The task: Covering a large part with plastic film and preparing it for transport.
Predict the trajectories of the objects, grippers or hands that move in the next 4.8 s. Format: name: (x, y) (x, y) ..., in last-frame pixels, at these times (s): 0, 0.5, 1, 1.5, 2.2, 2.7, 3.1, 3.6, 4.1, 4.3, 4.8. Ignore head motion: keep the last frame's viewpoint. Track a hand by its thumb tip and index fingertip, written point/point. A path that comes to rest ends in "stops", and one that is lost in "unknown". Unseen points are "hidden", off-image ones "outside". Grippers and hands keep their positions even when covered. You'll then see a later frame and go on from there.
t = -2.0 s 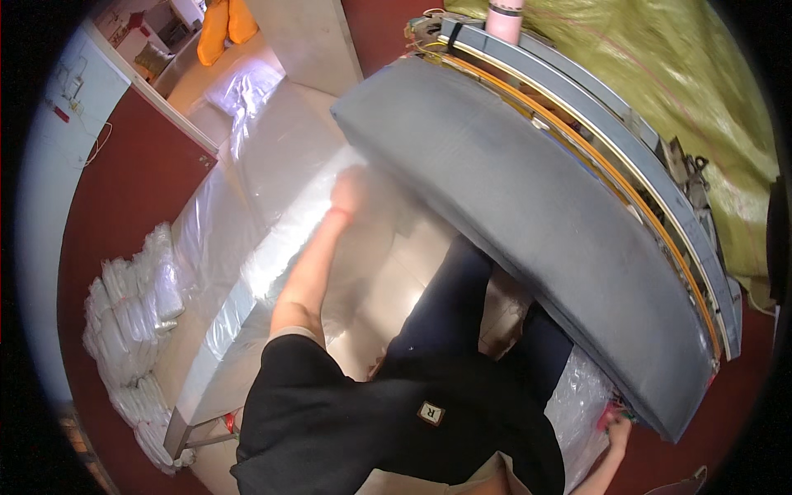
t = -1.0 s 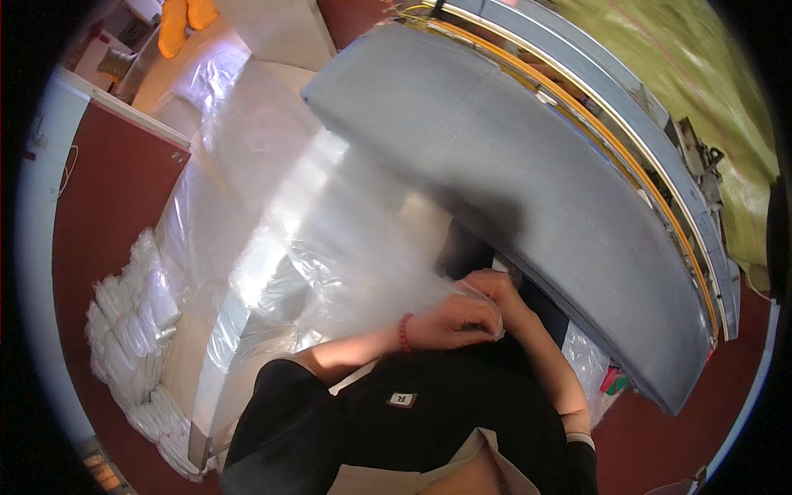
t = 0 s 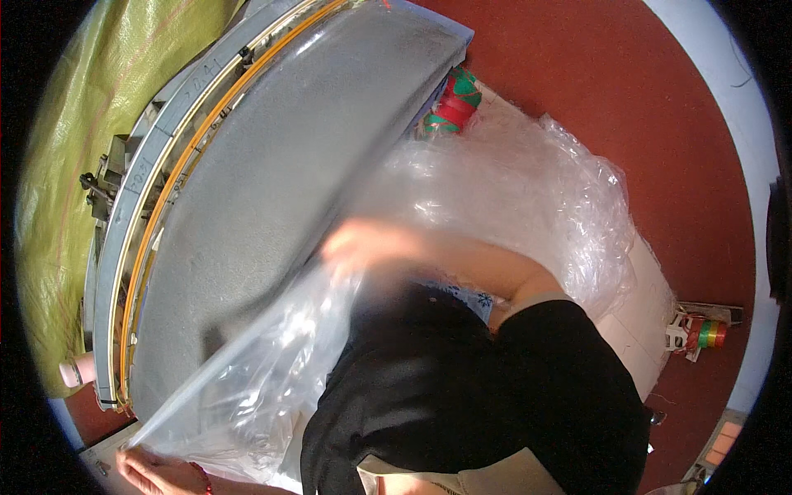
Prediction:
clear plastic film sheet: (266, 365) (307, 327) (304, 346) (193, 380) (204, 303) (230, 288) (228, 295) (243, 305) (220, 402) (222, 402) (226, 454)
left hand: (143, 443)/(142, 434) (205, 461)/(207, 460) (288, 432)/(278, 421) (139, 467)/(141, 467) (158, 392)/(150, 395) (166, 425)/(156, 426) (163, 434)/(169, 437) (263, 492)/(259, 494) outside outside outside
right hand: (357, 274)/(349, 261) (500, 40)/(500, 49) (460, 22)/(461, 26) (431, 41)/(439, 45) outside (383, 75)/(389, 51) (364, 69)/(381, 59) (312, 61)/(312, 42) (245, 79)/(236, 55) (265, 58)/(260, 36) (171, 264)/(165, 260)

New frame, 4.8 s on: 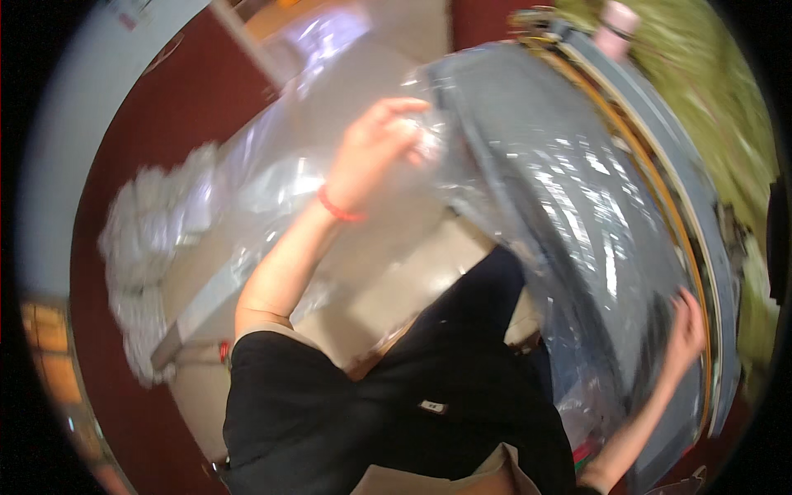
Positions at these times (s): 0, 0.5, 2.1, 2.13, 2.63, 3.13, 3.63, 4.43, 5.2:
clear plastic film sheet: (520, 223) (587, 259) (675, 379) (678, 385) (633, 351) (635, 358) (629, 355) (648, 371) (637, 350)
left hand: (406, 129)/(411, 109) (584, 209)/(595, 208) (611, 106)/(602, 107) (616, 107)/(607, 108) (580, 144)/(572, 142) (584, 151)/(575, 148) (583, 154)/(574, 150) (584, 153)/(576, 150) (583, 141)/(574, 141)
right hand: (688, 310)/(690, 297) (633, 260)/(630, 261) outside unknown

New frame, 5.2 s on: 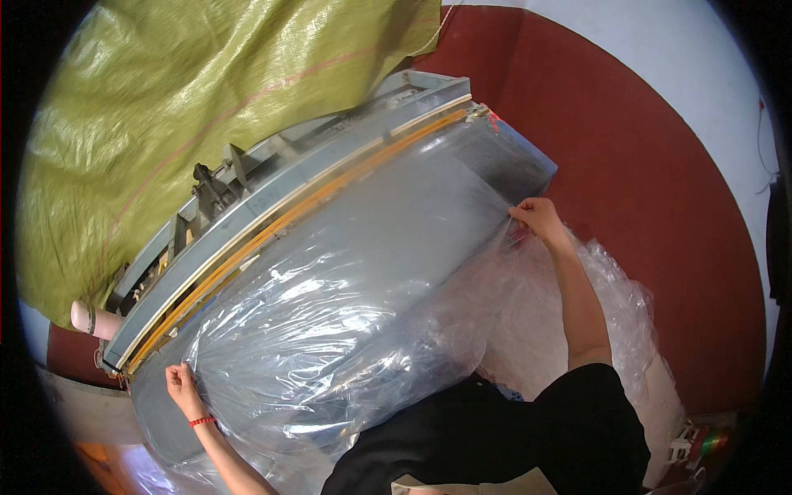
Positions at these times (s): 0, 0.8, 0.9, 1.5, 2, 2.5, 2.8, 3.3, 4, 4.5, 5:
clear plastic film sheet: (346, 316) (333, 319) (330, 322) (280, 386) (274, 377) (290, 372) (301, 374) (298, 361) (312, 305) (311, 306) (297, 324)
left hand: (182, 364)/(184, 373) (185, 363)/(186, 372) (184, 364)/(186, 372) (189, 459)/(184, 451) (177, 411)/(160, 397) (171, 387)/(168, 388) (174, 379)/(172, 389) (175, 385)/(172, 383) (136, 362)/(141, 367) (133, 369)/(137, 369) (139, 370)/(140, 370)
right hand: (512, 208)/(518, 216) (452, 157)/(457, 158) (453, 157)/(457, 157) (488, 141)/(491, 139) (505, 136)/(511, 133) (521, 134)/(526, 133) (545, 136)/(546, 135) (545, 131)/(546, 128) (459, 116)/(461, 119) (463, 114)/(464, 117) (468, 112)/(468, 116)

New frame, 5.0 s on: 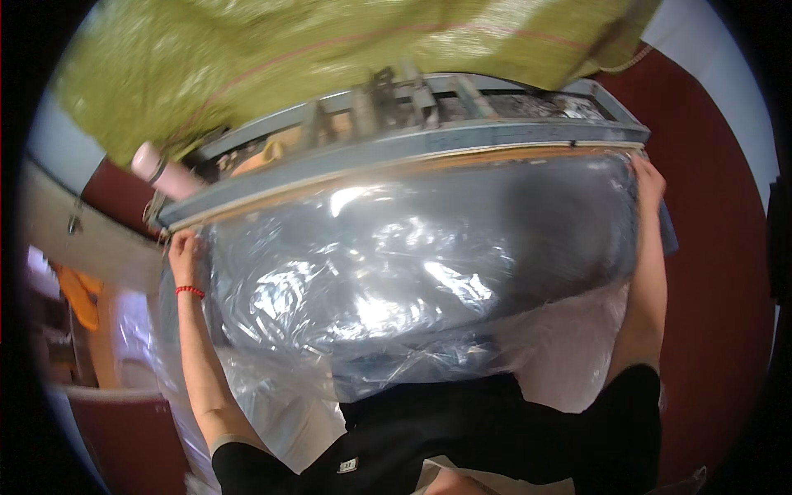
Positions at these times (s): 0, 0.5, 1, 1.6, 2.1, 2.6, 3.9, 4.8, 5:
clear plastic film sheet: (408, 272) (318, 341) (369, 351) (401, 366) (296, 339) (349, 304) (465, 304) (376, 299) (374, 302)
left hand: (188, 240)/(190, 241) (193, 323)/(192, 322) (294, 387)/(298, 385) (338, 396)/(341, 391) (90, 299)/(86, 302) (196, 268)/(180, 261) (360, 409)/(365, 408) (248, 277)/(239, 260) (246, 256)/(239, 257)
right hand: (634, 154)/(630, 156) (427, 189)/(423, 157) (477, 200)/(480, 199) (685, 207)/(683, 205) (662, 199)/(665, 202) (652, 199)/(655, 202) (638, 185)/(637, 185) (644, 187)/(645, 188) (659, 189)/(657, 187)

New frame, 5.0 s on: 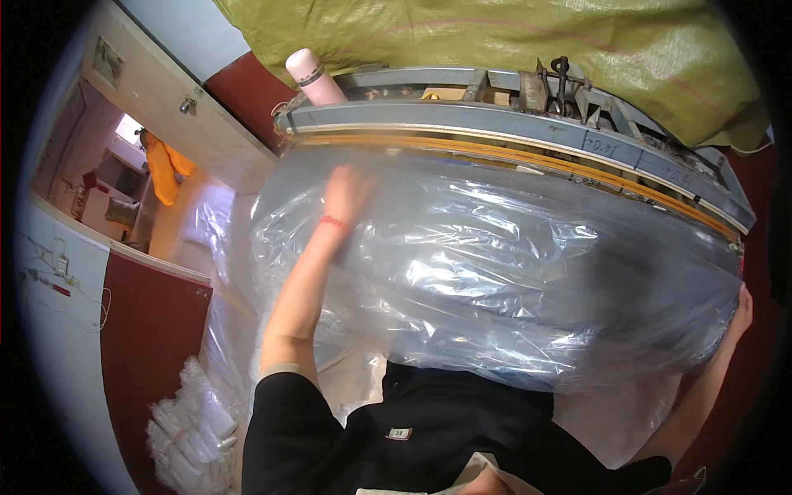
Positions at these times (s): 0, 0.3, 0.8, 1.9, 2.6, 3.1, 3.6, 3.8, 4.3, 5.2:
clear plastic film sheet: (476, 272) (488, 281) (529, 267) (512, 270) (445, 303) (466, 329) (537, 299) (572, 291) (587, 300) (494, 306)
left hand: (375, 180)/(367, 180) (386, 174)/(378, 172) (337, 146)/(340, 151) (335, 159)/(337, 157) (324, 272)/(325, 276) (237, 216)/(239, 212) (289, 175)/(280, 171) (312, 149)/(304, 148) (664, 374)/(673, 351) (345, 285)/(342, 278)
right hand: (746, 291)/(745, 289) (759, 329)/(759, 324) (730, 244)/(729, 247) (749, 271)/(750, 271) (503, 199)/(506, 197) (759, 343)/(758, 344) (735, 306)/(737, 313) (737, 302)/(739, 309) stops

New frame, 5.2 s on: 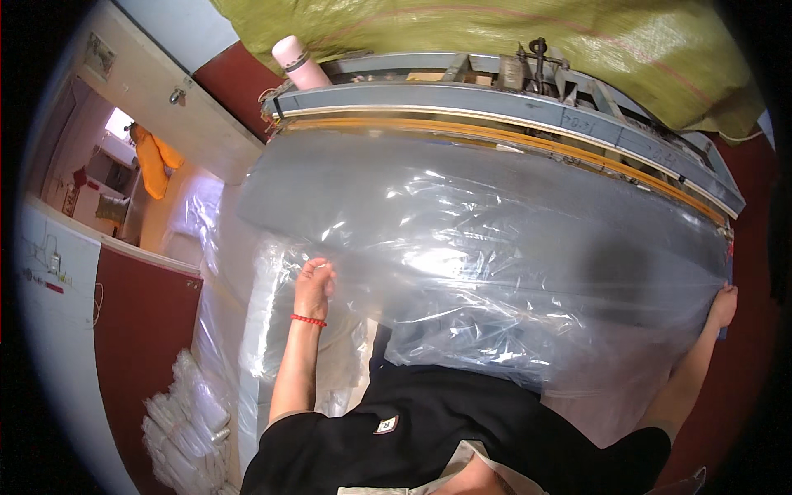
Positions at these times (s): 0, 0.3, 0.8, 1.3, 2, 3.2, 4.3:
clear plastic film sheet: (476, 285) (469, 281) (480, 279) (517, 244) (511, 248) (453, 278) (437, 261)
left hand: (328, 266)/(325, 259) (343, 219)/(339, 201) (364, 176)/(359, 174) (315, 128)/(317, 134) (306, 125)/(313, 132) (453, 194)/(438, 194) (317, 184)/(301, 166)
right hand: (728, 283)/(730, 288) (731, 285)/(732, 291) (753, 319)/(751, 316) (720, 228)/(720, 230) (722, 225)/(723, 227) (477, 203)/(466, 203) (732, 277)/(732, 282)

